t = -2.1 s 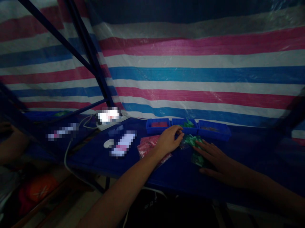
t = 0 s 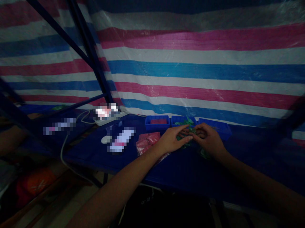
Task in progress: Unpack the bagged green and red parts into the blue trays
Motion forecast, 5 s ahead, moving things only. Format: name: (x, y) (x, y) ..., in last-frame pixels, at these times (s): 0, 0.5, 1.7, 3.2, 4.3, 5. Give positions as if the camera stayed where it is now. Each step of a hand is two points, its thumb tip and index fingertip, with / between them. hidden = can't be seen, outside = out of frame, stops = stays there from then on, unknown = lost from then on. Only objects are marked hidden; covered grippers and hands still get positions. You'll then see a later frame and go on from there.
small bag of green parts: (188, 132) (187, 131) (187, 132) (188, 129) (186, 128) (190, 119)
left hand: (192, 139)/(193, 125) (186, 135)/(189, 126) (187, 136)/(188, 134) (185, 131)/(187, 129) (186, 133)/(189, 132) (190, 145)/(189, 135)
right hand: (191, 135)/(194, 130) (191, 135)/(191, 126) (190, 136)/(190, 129) (194, 134)/(191, 133) (193, 137)/(188, 134) (193, 133)/(190, 122)

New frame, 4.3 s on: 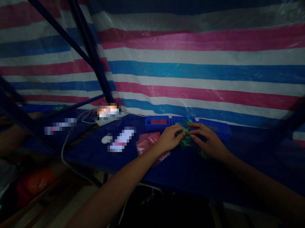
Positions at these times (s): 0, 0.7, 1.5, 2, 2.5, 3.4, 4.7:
small bag of green parts: (186, 128) (190, 120) (188, 121) stops
small bag of red parts: (149, 140) (149, 140) (149, 140) (153, 146) (158, 141) (186, 130) (196, 130)
left hand: (186, 134)/(189, 132) (190, 145)/(189, 135) (180, 131)/(180, 129) (162, 146)/(159, 134) (159, 137)/(165, 134) (183, 129)/(182, 120) (187, 132)/(187, 126)
right hand: (193, 137)/(188, 134) (193, 133)/(190, 122) (190, 138)/(186, 128) (189, 141)/(184, 132) (189, 141)/(185, 131) (194, 132)/(194, 127) (200, 127)/(201, 127)

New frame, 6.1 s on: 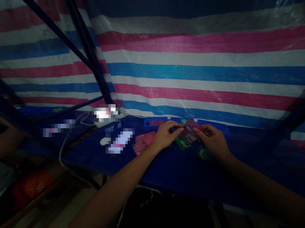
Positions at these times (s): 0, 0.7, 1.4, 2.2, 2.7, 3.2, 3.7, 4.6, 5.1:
small bag of red parts: (189, 132) (185, 135) (185, 136) (187, 138) (188, 135) (164, 118) (161, 121) (163, 123) (157, 122)
left hand: (184, 130)/(185, 127) (186, 135)/(189, 132) (185, 135)/(188, 126) (185, 136)/(188, 132) (185, 135)/(185, 134) (161, 117)/(161, 114) (160, 120)/(159, 119) (169, 126)/(167, 122) (185, 139)/(188, 137)
right hand: (195, 130)/(197, 131) (192, 134)/(193, 128) (192, 134)/(190, 133) (193, 132)/(192, 132) (193, 132)/(195, 128) (193, 132)/(193, 127) (191, 134)/(190, 130) (185, 150)/(181, 147) (188, 146)/(183, 146)

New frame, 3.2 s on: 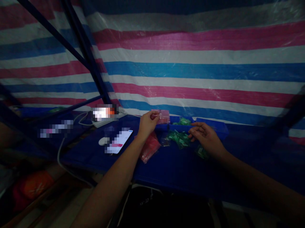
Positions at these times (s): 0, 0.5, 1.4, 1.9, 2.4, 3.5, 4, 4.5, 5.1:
small bag of red parts: (163, 117) (160, 120) (162, 122) (156, 122) stops
small bag of green parts: (178, 137) (178, 137) (178, 137) (178, 137) (183, 136) (183, 130) stops
left hand: (160, 116)/(160, 113) (159, 120)/(158, 118) (168, 125)/(166, 121) (183, 138)/(187, 136) (183, 136)/(184, 133) (184, 134)/(184, 127) (185, 137)/(186, 125) (185, 136)/(185, 129) (189, 137)/(189, 122)
right hand: (192, 130)/(192, 126) (189, 132)/(189, 129) (184, 148)/(180, 146) (187, 145)/(182, 144) (188, 136)/(189, 130) (187, 137)/(188, 131) (187, 137)/(188, 130) (187, 137)/(187, 133) (192, 132)/(194, 130)

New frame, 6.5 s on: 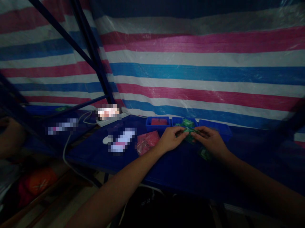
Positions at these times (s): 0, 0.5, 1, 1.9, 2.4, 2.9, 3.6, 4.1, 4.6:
small bag of green parts: (188, 131) (187, 132) (189, 129) (187, 132) (187, 130) (188, 121) (183, 123) hidden hidden
small bag of green parts: hidden hidden hidden hidden hidden (184, 137) (182, 138) (184, 130) (189, 130)
left hand: (189, 133)/(189, 134) (191, 139)/(192, 129) (189, 132)/(188, 126) (194, 140)/(189, 133) (185, 135)/(188, 133) (185, 138)/(184, 134) (185, 143)/(185, 136) (184, 134)/(188, 126) (188, 135)/(187, 129)
right hand: (193, 135)/(193, 131) (194, 132)/(192, 132) (193, 135)/(194, 132) (197, 136)/(192, 138) (193, 137)/(189, 137) (191, 131)/(189, 120) (188, 136)/(184, 125) (189, 139)/(188, 128) (192, 135)/(193, 129)

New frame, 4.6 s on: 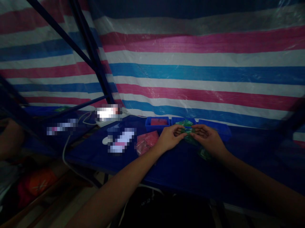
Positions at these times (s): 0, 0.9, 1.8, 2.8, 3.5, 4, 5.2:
small bag of green parts: (188, 130) (187, 127) (187, 130) (185, 128) (187, 126) (186, 126) (182, 123)
left hand: (187, 135)/(186, 129) (186, 132)/(186, 129) (189, 137)/(190, 130) (188, 135)/(188, 130) (187, 134)/(186, 124) (184, 132)/(185, 125) (179, 140)/(185, 135)
right hand: (192, 135)/(192, 128) (189, 140)/(188, 136) (192, 133)/(191, 132) (189, 139)/(188, 132) (192, 136)/(189, 127) (191, 138)/(187, 133) (190, 134)/(185, 124)

